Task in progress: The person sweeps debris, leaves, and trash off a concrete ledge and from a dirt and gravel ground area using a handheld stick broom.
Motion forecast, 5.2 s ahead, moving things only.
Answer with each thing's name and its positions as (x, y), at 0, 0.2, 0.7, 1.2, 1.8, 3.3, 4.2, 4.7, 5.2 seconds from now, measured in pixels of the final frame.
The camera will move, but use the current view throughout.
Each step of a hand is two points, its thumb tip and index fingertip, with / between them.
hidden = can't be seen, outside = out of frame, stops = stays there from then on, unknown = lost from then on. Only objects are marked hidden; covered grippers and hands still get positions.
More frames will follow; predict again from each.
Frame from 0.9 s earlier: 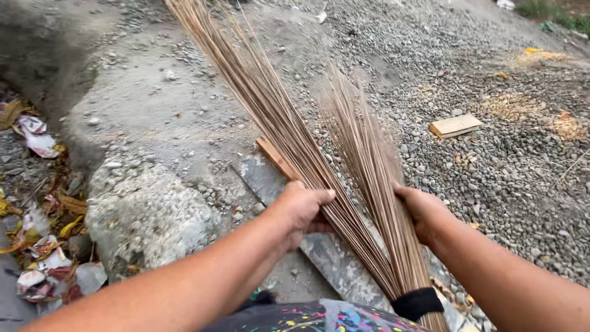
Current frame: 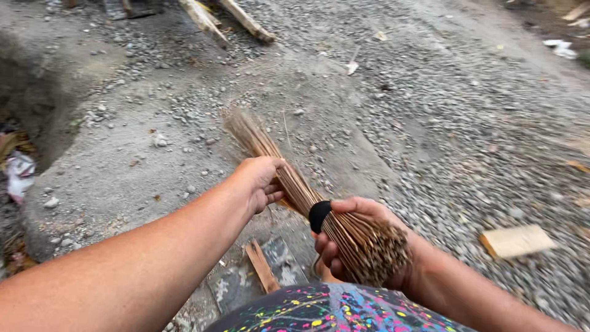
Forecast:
stick broom with black band: (302, 196) (341, 156) (452, 59) (386, 37) outside outside outside outside outside
left hand: (285, 162)/(287, 165) (301, 146)/(298, 154) (358, 85)/(354, 88) (334, 23)/(333, 28) outside/(342, 5) outside outside outside outside
right hand: (339, 204)/(324, 227) (362, 142)/(353, 155) (462, 66)/(448, 74) (402, 30)/(393, 40) outside outside outside outside outside

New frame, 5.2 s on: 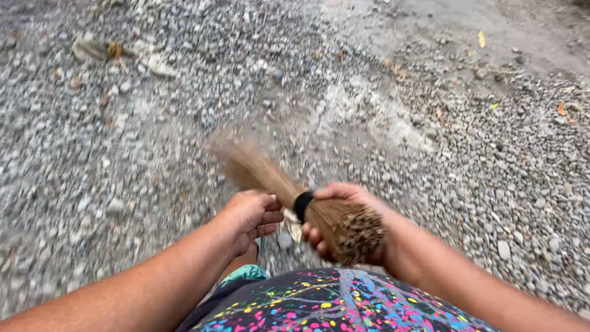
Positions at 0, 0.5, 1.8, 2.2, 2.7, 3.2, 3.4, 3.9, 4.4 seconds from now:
stick broom with black band: (289, 194) (372, 97) outside outside outside outside outside outside outside
left hand: (274, 198)/(276, 194) (259, 102)/(261, 106) outside/(386, 6) outside outside outside outside outside outside
right hand: (320, 195)/(311, 218) (376, 107)/(370, 122) outside outside outside outside outside outside outside

